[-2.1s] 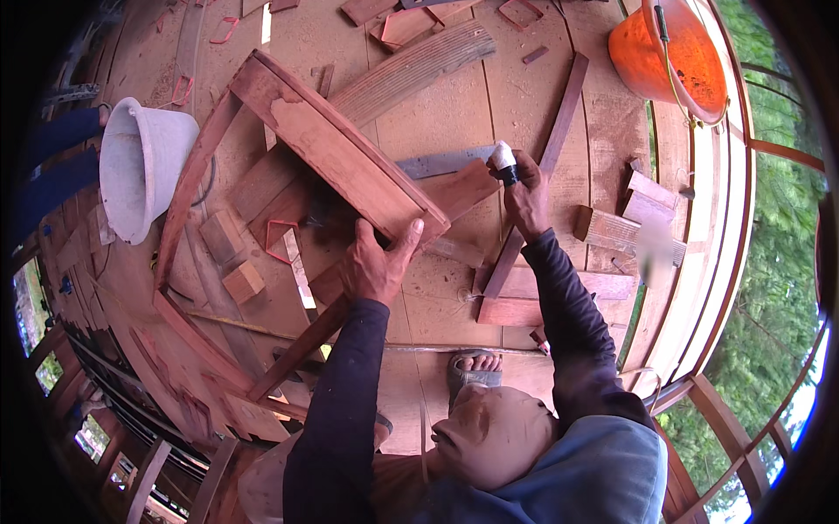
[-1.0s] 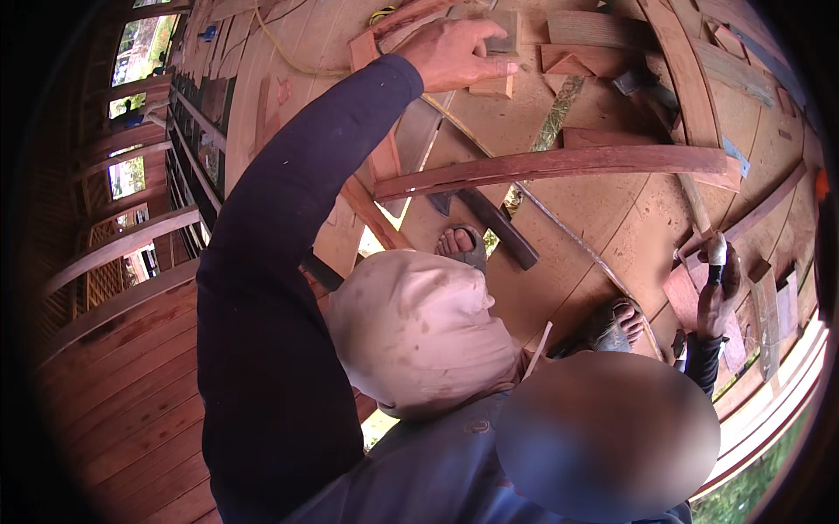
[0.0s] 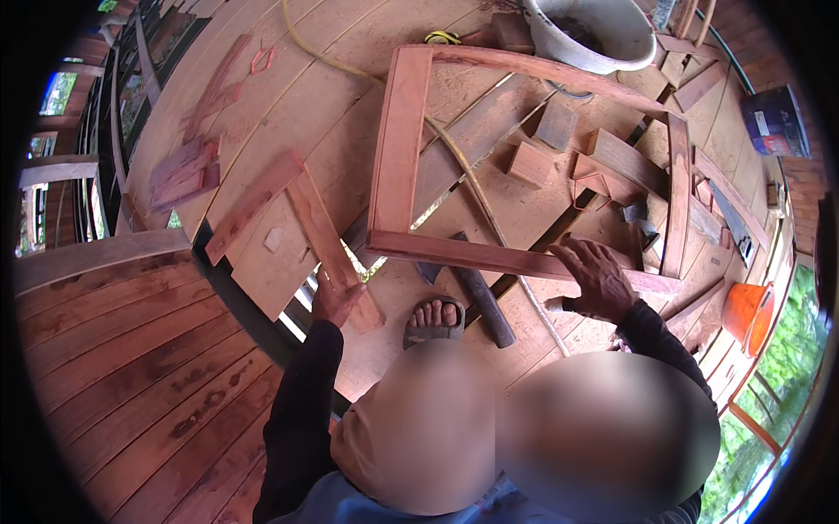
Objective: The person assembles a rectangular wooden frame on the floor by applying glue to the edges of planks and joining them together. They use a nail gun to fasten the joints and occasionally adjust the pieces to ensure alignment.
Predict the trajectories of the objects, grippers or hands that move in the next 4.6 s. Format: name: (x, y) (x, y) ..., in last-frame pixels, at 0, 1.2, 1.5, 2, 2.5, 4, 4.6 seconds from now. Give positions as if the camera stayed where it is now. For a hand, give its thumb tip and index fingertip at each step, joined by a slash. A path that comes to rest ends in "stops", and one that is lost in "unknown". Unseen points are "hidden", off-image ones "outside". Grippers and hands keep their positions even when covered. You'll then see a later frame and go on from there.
small white glue bottle: (558, 305) (533, 277) (543, 277) (556, 278) (562, 279) (578, 279) (568, 277)
narrow reddish wooden strip: (524, 262) (505, 253) (519, 248) (528, 250) (528, 250) (535, 245) (534, 246)
left hand: (360, 287)/(328, 269) (338, 260)/(313, 248) (395, 225)/(376, 191) (389, 247)/(369, 229) (385, 249)/(376, 236) (389, 245)/(383, 232) (393, 246)/(381, 229)
right hand: (558, 299)/(559, 249) (547, 271)/(551, 263) (553, 273)/(556, 257) (562, 273)/(578, 266) (563, 273)/(575, 264) (568, 272)/(586, 263) (558, 276)/(585, 266)

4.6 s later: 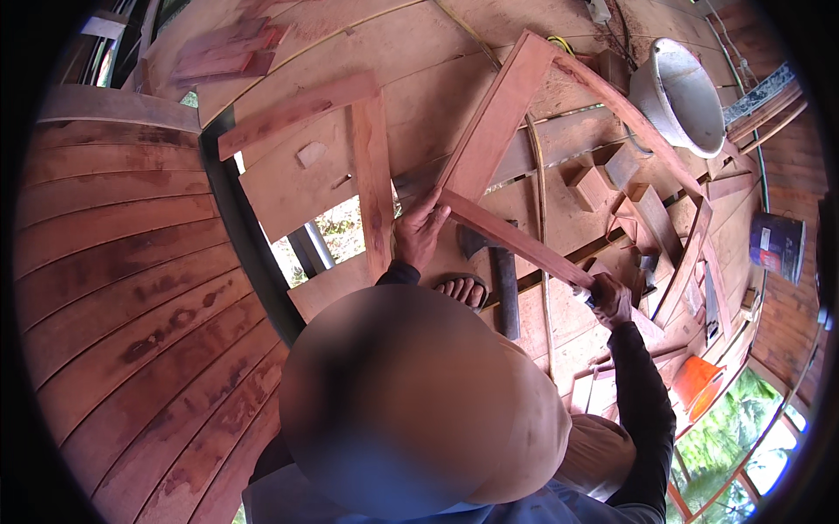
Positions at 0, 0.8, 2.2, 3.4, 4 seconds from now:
small white glue bottle: (585, 295) (579, 297) (567, 433) (581, 424) (607, 397)
rectangular wooden frame: (577, 183) (577, 183) (613, 188) (607, 182) (595, 177)
narrow reddish wooden strip: (544, 255) (545, 262) hidden (611, 305) hidden
left hand: (447, 208)/(437, 187) (441, 207)/(435, 188) (663, 247)/(664, 234) (649, 313)/(633, 288) (640, 317)/(622, 294)
right hand: (578, 290)/(600, 290) (576, 293)/(595, 292) (571, 437)/(569, 426) (585, 424)/(582, 418) (608, 399)/(610, 392)

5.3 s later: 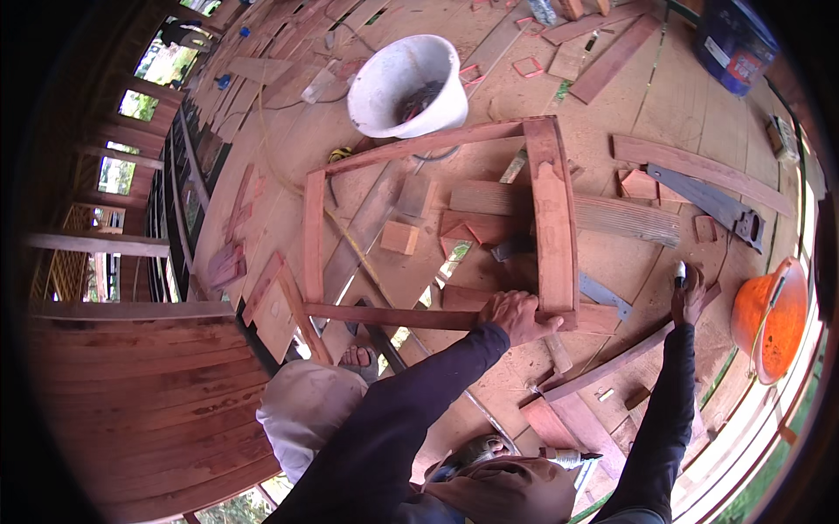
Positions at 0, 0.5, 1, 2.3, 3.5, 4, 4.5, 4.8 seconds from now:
small white glue bottle: (680, 275) hidden hidden (685, 229) (631, 185) (648, 235) (650, 275) (639, 278)
rectangular wooden frame: (439, 223) (417, 249) (433, 232) (458, 226) (464, 232) (461, 232) (456, 238) (462, 242)
narrow reddish wooden strip: (426, 318) (402, 315) (420, 302) (408, 323) (402, 321) (404, 320) (411, 321) (415, 323)
hand saw with reddish-brown handle: (711, 206) (711, 206) (711, 206) (711, 206) (653, 189) (619, 178) (616, 201) (619, 208)
left hand: (556, 320)/(531, 309) (571, 320)/(545, 305) (570, 315)/(547, 306) (544, 326)/(514, 318) (542, 320)/(514, 311) (549, 315)/(516, 309) stops

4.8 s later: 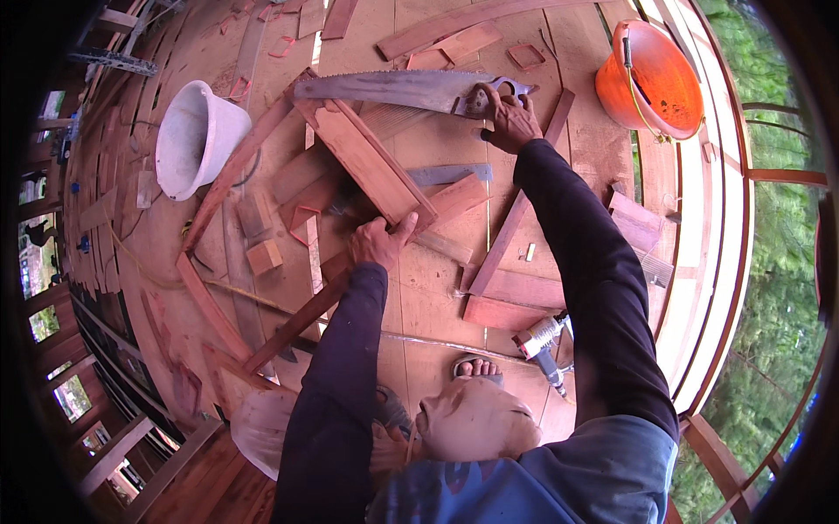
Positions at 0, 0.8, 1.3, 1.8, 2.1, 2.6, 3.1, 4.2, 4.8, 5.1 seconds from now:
small white glue bottle: (482, 134) (531, 330) (509, 352) (505, 349) (509, 359) (505, 353) (515, 363) (506, 237) (520, 292) (588, 403)
rectangular wooden frame: (299, 220) (294, 215) (298, 213) (294, 211) (293, 210) (296, 215) (297, 219) (300, 225) (283, 226) (283, 226)
narrow reddish wooden strip: (312, 312) (312, 311) (325, 301) (335, 287) (338, 280) (338, 284) (336, 282) (325, 300) (286, 326) (244, 366)
hand saw with reddish-brown handle: (417, 92) (529, 216) (469, 264) (454, 253) (458, 262) (453, 259) (457, 265) (501, 144) (467, 134) (467, 134)
left hand: (416, 217)/(386, 234) (412, 213)/(359, 194) (418, 210)/(362, 187) (410, 210)/(361, 189) (409, 212)/(358, 192) (415, 210)/(364, 189) (413, 210)/(363, 189) (418, 207)/(371, 198) (352, 222)/(346, 240) (228, 361)/(256, 367)
right hand: (481, 135)/(484, 90) (522, 319)/(547, 259) (503, 342)/(505, 303) (491, 353)/(501, 305) (494, 357)/(505, 313) (499, 349)/(502, 312) (510, 355)/(509, 322) (501, 230)/(508, 195) (513, 287)/(527, 258) (590, 408)/(592, 394)

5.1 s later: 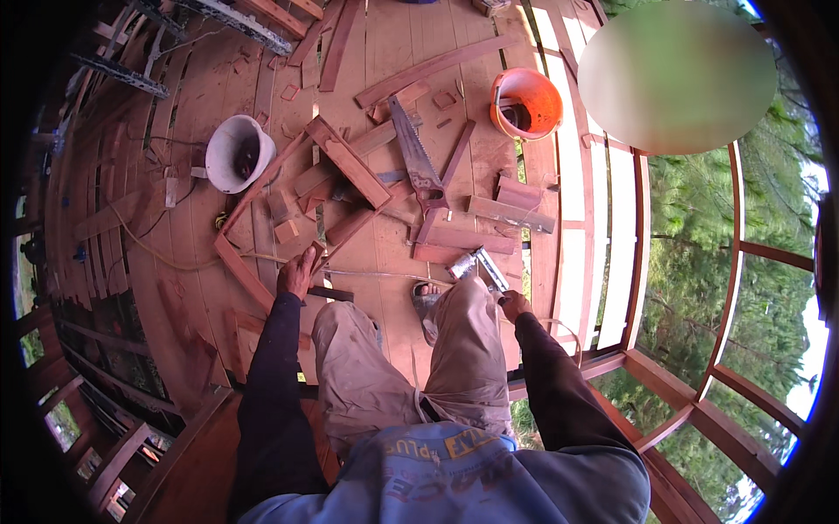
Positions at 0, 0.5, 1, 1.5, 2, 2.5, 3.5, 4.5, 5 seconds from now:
small white glue bottle: (498, 297) (536, 364) (568, 364) (664, 134) (603, 2) hidden hidden outside hidden
narrow reddish wooden strip: (312, 258) (375, 302) (417, 247) (478, 115) (459, 56) (534, 71) (649, 118) (678, 264) (664, 289)
hand saw with black handle: hidden hidden outside outside outside outside outside outside (569, 119)
left hand: (312, 248)/(312, 266) (382, 295)/(373, 314) (432, 245)/(407, 253) (490, 99)/(470, 124) (456, 37)/(468, 77) (579, 74)/(580, 107) (651, 105)/(654, 130) (677, 265)/(677, 254) (665, 299)/(660, 275)
right hand: (498, 298)/(501, 294) (534, 360)/(528, 361) (570, 361)/(560, 360) (664, 126)/(656, 131) outside/(594, 3) outside outside outside (538, 83)/(560, 94)

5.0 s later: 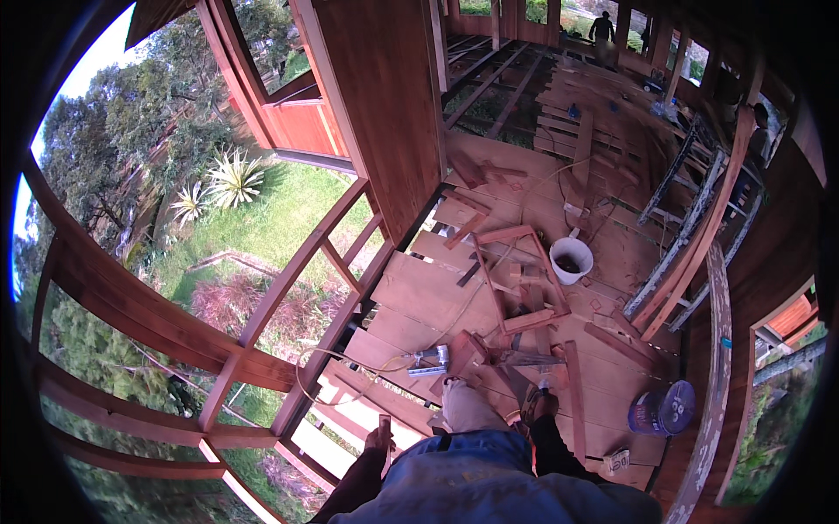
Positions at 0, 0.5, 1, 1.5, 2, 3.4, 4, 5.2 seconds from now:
small white glue bottle: hidden hidden hidden hidden hidden (476, 325) (484, 317) (488, 312)
rectangular wooden frame: (520, 278) (520, 278) (520, 278) (520, 278) (520, 278) (522, 291) (525, 295) (522, 299)
narrow reddish wooden strip: (384, 428) (383, 353) (390, 291) (400, 230) (441, 221) (532, 291) (534, 283) (535, 284)
hand saw with black handle: (522, 393) (518, 384) (500, 322) (481, 333) (464, 326) (490, 335) (508, 325) (507, 320)
left hand: (383, 419)/(390, 437) (386, 341)/(386, 365) (394, 279)/(387, 302) (415, 220)/(403, 235) (472, 209)/(458, 223) (520, 333)/(535, 326) (535, 329)/(542, 319) (537, 329)/(545, 327)
right hand: (545, 389)/(536, 401) (532, 387)/(535, 394) (514, 327)/(507, 332) (490, 330)/(482, 332) (467, 333)/(461, 331) (477, 322)/(481, 337) (486, 316)/(492, 327) (485, 313)/(498, 322)

